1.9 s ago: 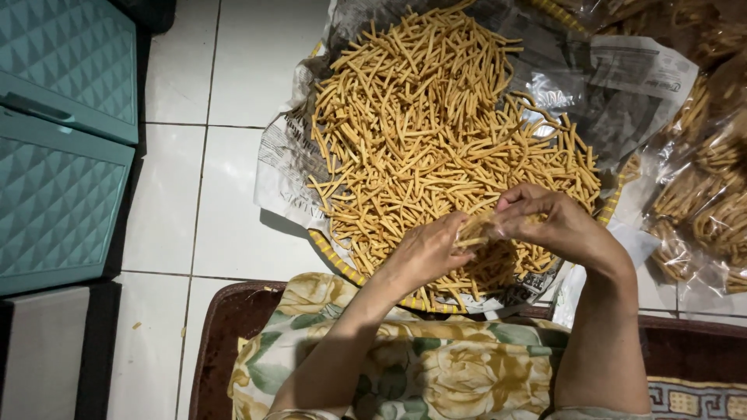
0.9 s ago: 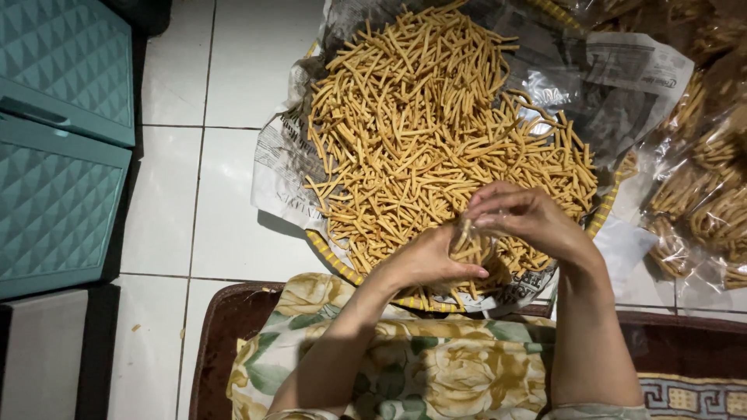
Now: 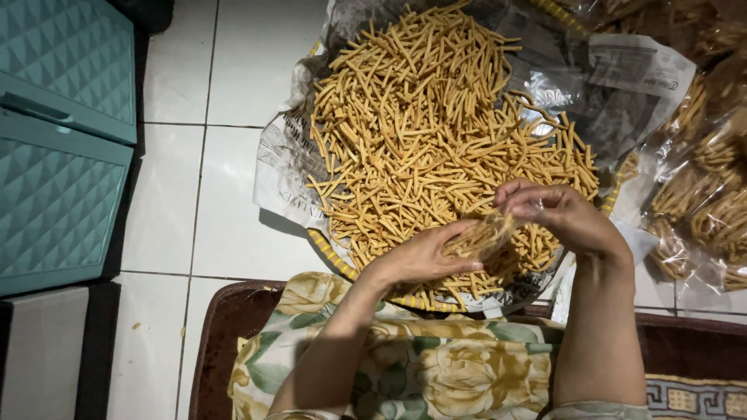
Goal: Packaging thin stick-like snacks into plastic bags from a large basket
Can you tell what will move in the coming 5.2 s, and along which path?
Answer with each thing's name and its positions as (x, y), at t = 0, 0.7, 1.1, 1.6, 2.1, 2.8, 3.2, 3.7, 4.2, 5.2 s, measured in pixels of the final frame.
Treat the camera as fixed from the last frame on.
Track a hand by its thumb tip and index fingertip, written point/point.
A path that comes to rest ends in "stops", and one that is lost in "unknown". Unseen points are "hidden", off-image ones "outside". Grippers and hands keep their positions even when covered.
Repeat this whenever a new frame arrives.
clear plastic bag of snack sticks: (479, 238) (468, 239) (476, 244) (387, 193) (371, 181) (461, 217) (472, 232) (470, 237) (471, 232) (473, 249)
few yellow snack sticks: hidden hidden hidden hidden hidden (583, 160) (568, 165) (513, 202) (575, 168) (497, 241)
left hand: (477, 272)/(485, 225) (479, 270)/(478, 226) (470, 275)/(475, 238) (391, 223)/(409, 194) (372, 202)/(394, 163) (449, 258)/(471, 218) (457, 274)/(482, 230) (460, 272)/(484, 231) (463, 277)/(474, 236) (465, 279)/(484, 237)
right hand: (512, 216)/(504, 215) (493, 203)/(479, 215) (533, 205)/(519, 214) (545, 197)/(533, 176) (478, 202)/(471, 194) (603, 153)/(610, 149) (575, 162)/(583, 159) (523, 204)/(517, 199) (597, 166)/(603, 167) (515, 234)/(503, 241)

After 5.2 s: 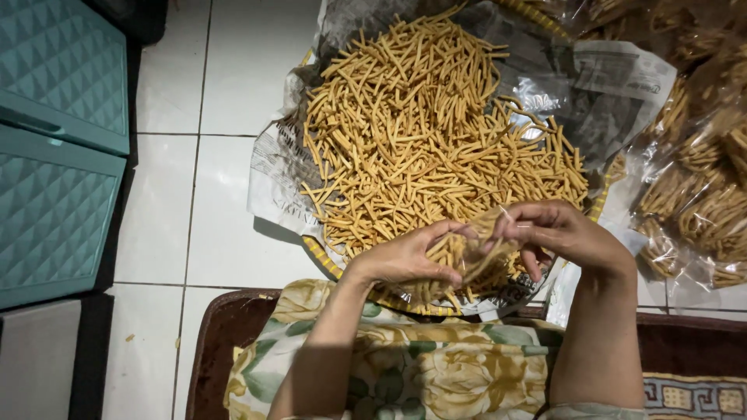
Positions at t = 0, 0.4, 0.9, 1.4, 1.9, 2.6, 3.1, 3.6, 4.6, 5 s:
clear plastic bag of snack sticks: (467, 251) (445, 262) (438, 249) (467, 215) (419, 146) (418, 144) (423, 147) (440, 163) (475, 211) (471, 217)
few yellow snack sticks: hidden hidden hidden hidden hidden hidden (466, 209) (501, 179) (541, 199) (510, 211)
left hand: (460, 281)/(478, 239) (463, 249)/(470, 224) (456, 235)/(463, 218) (445, 261)/(462, 227) (421, 216)/(409, 161) (417, 206)/(400, 157) (416, 208)/(399, 156) (429, 221)/(419, 170) (437, 244)/(453, 204) (430, 242)/(458, 200)
right hand: (507, 235)/(496, 243) (477, 232)/(460, 231) (464, 248)/(448, 235) (543, 163)/(534, 160) (479, 237)/(480, 228) (464, 235)/(470, 226) (477, 219)/(473, 206) (509, 183)/(516, 170) (565, 190)/(563, 180) (528, 199)/(525, 188)

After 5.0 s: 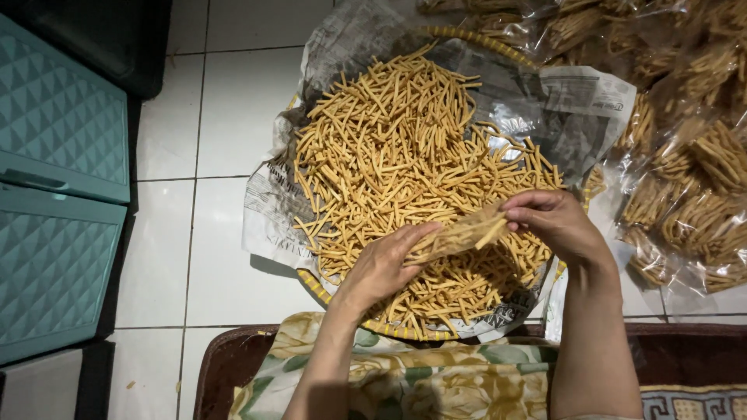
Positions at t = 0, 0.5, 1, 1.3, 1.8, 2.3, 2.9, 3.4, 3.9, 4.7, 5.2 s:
clear plastic bag of snack sticks: (455, 237) (461, 233) (457, 237) (459, 235) (462, 248) (461, 247) (459, 256) (460, 247) (449, 254) (440, 244) (376, 204)
few yellow snack sticks: (493, 229) (506, 213) (507, 208) (542, 188) (525, 195) (489, 227) hidden hidden hidden hidden hidden
left hand: (418, 264)/(441, 222) (430, 269)/(435, 223) (437, 277)/(442, 230) (440, 283)/(439, 239) (441, 296)/(443, 246) (443, 288)/(448, 242) (450, 289)/(449, 240) (443, 283)/(447, 235) (451, 292)/(446, 243) (448, 278)/(445, 260) (383, 235)/(385, 216)
right hand: (508, 215)/(504, 206) (533, 201)/(529, 179) (529, 194)/(533, 186) (584, 174)/(585, 171) (550, 178)/(555, 177) (514, 211)/(498, 212) (492, 233)/(481, 223) (488, 219)/(477, 211) (465, 230)/(458, 229) (451, 226)/(455, 229) (489, 160)/(505, 136)

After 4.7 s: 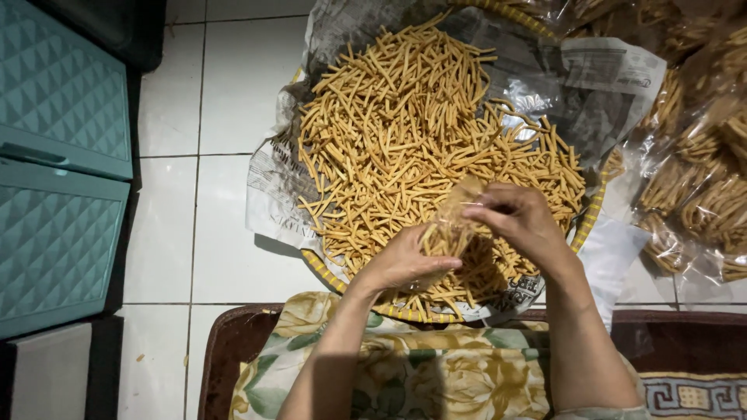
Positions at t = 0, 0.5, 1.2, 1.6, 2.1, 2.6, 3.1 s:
clear plastic bag of snack sticks: (449, 230) (383, 187) (365, 181) (425, 212) (458, 233) (452, 238) (459, 229)
few yellow snack sticks: hidden hidden hidden (528, 155) (563, 169) (491, 206) (567, 165)
left hand: (457, 266)/(454, 247) (390, 220)/(393, 199) (381, 223)/(381, 192) (415, 259)/(433, 204) (438, 279)/(457, 226) stops
right hand: (462, 211)/(466, 214) (504, 141)/(522, 116) (471, 164)/(476, 158) (531, 152)/(535, 143) (564, 171)/(593, 144) (507, 205)/(505, 189) (583, 161)/(581, 158)

